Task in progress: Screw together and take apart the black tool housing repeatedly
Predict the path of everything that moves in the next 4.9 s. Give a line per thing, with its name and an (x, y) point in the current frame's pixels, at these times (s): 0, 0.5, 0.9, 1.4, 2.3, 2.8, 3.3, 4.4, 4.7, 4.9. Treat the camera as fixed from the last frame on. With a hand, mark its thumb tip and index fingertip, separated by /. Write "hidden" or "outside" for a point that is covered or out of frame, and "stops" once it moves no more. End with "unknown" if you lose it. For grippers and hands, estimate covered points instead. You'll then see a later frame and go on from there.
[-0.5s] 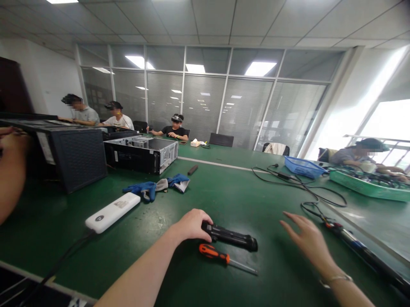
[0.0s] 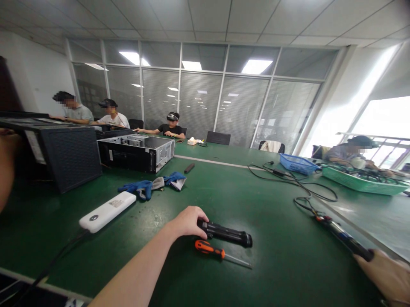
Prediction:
black tool housing cover: (225, 234) (225, 233) (225, 233) (224, 234) (220, 213) (220, 213) (223, 215) stops
corded black electric screwdriver body: (314, 224) (296, 216) (243, 207) (228, 216) (223, 218) (223, 217) (225, 219) stops
left hand: (207, 241)/(209, 224) (207, 241)/(209, 226) (207, 242)/(208, 226) (206, 243)/(206, 228) (205, 217)/(210, 204) (202, 216)/(210, 205) (207, 217)/(213, 204) (206, 221)/(211, 205) stops

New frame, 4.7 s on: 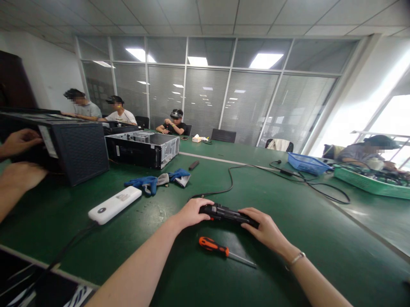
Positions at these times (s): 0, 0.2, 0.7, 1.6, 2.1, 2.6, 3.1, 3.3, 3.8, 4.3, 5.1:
orange-handled screwdriver: (226, 252) (226, 252) (226, 252) (226, 252) (226, 252) (226, 252) (216, 243) (238, 208) (235, 218) (227, 220) (226, 222)
black tool housing cover: (229, 213) (229, 213) (230, 211) (231, 212) (229, 213) (231, 218) (233, 222) stops
corded black electric screwdriver body: (233, 217) (233, 218) (234, 216) (235, 218) (233, 218) (235, 224) (242, 228) (236, 225) (245, 229) (266, 233) (263, 230)
left hand: (210, 220)/(215, 205) (209, 220)/(215, 205) (210, 217)/(216, 203) (212, 217)/(218, 203) (210, 219)/(216, 205) (215, 228)/(220, 211) (218, 228)/(222, 215) stops
right hand: (244, 224)/(238, 212) (244, 224)/(238, 213) (245, 222)/(239, 212) (246, 222)/(240, 211) (246, 224)/(239, 214) (248, 230)/(243, 222) (217, 249)/(211, 241) (239, 212)/(247, 189) (236, 223)/(239, 202) (230, 226)/(226, 208) (229, 228)/(226, 212)

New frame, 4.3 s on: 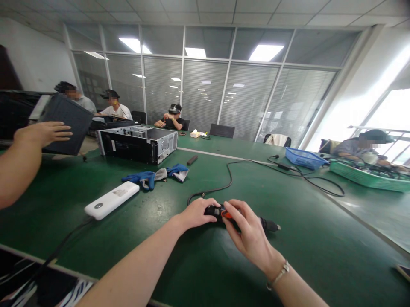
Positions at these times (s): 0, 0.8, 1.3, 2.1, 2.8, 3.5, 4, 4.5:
orange-handled screwdriver: (225, 214) (224, 215) (226, 212) (227, 211) (228, 207) (245, 203) (238, 202) (236, 202)
black tool housing cover: (231, 216) (232, 215) (232, 216) (232, 216) (233, 216) (238, 221) stops
corded black electric screwdriver body: (264, 225) (261, 223) (263, 224) (264, 224) (266, 225) (245, 226) stops
left hand: (218, 222)/(220, 209) (218, 221)/(221, 208) (218, 222)/(221, 209) (217, 222)/(221, 209) (218, 221)/(225, 212) (223, 230)/(228, 210) (225, 229)/(229, 214) (224, 230)/(229, 213)
right hand: (229, 220)/(224, 202) (228, 221)/(224, 206) (231, 218)/(228, 204) (231, 219)/(229, 202) (233, 216)/(232, 198) (248, 204)/(265, 187) (237, 207)/(243, 188) (239, 206)/(245, 188)

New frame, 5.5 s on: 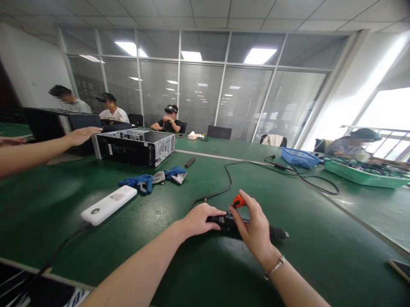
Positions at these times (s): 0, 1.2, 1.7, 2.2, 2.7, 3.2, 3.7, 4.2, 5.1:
orange-handled screwdriver: (234, 205) (238, 208) (227, 212) (219, 212) stops
black tool housing cover: (233, 222) (235, 219) (235, 220) (248, 225) stops
corded black electric screwdriver body: (244, 226) (241, 224) (244, 226) (254, 229) stops
left hand: (223, 232)/(228, 215) (211, 226)/(216, 214) (209, 222)/(211, 217) (213, 220)/(215, 222) stops
right hand: (234, 209)/(239, 192) (242, 214)/(253, 200) (235, 218)/(240, 206) (222, 219)/(218, 204) (220, 220)/(215, 205) stops

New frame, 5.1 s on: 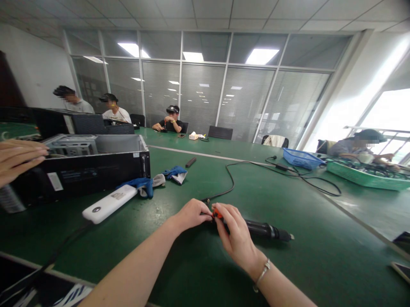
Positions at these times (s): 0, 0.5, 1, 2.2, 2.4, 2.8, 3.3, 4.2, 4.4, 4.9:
orange-handled screwdriver: (217, 213) (217, 214) (215, 212) (223, 220) (208, 245) (219, 252) stops
black tool housing cover: (248, 225) (251, 226) (249, 225) (253, 226) (242, 222) (242, 222) (239, 223) (319, 216) (328, 215) (327, 207)
corded black electric screwdriver body: (253, 229) (255, 230) (254, 229) (258, 230) (250, 227) (250, 227) (244, 226) (322, 221) (332, 221) (343, 229)
left hand: (212, 219)/(214, 221) (212, 219)/(214, 220) (212, 219)/(213, 221) (211, 219)/(214, 220) (212, 219)/(215, 219) (212, 219)/(215, 218) (211, 219)/(214, 218) (217, 223)/(217, 210) stops
right hand: (220, 220)/(213, 205) (220, 219)/(215, 206) (222, 219)/(213, 205) (226, 230)/(228, 218) (214, 250)/(196, 235) (212, 251)/(201, 233) (255, 231)/(248, 221) unknown

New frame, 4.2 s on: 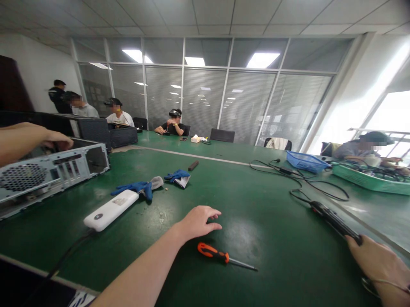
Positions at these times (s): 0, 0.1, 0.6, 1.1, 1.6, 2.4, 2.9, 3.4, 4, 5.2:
black tool housing cover: (328, 222) (338, 221) (337, 212) (295, 213) (243, 212) (231, 232) (232, 232) (231, 232) (229, 233) (228, 212)
corded black electric screwdriver body: (335, 229) (345, 228) (358, 237) (358, 237) (358, 237) (358, 237) (336, 226) (246, 207) (232, 214) (232, 216)
left hand: (222, 229)/(222, 215) (222, 228)/(223, 216) (222, 222)/(222, 215) (219, 221)/(220, 216) (216, 219)/(217, 209) (212, 238)/(213, 222) (212, 239)/(212, 222) (213, 240)/(213, 223) (213, 239)/(214, 223) (215, 220)/(218, 204)

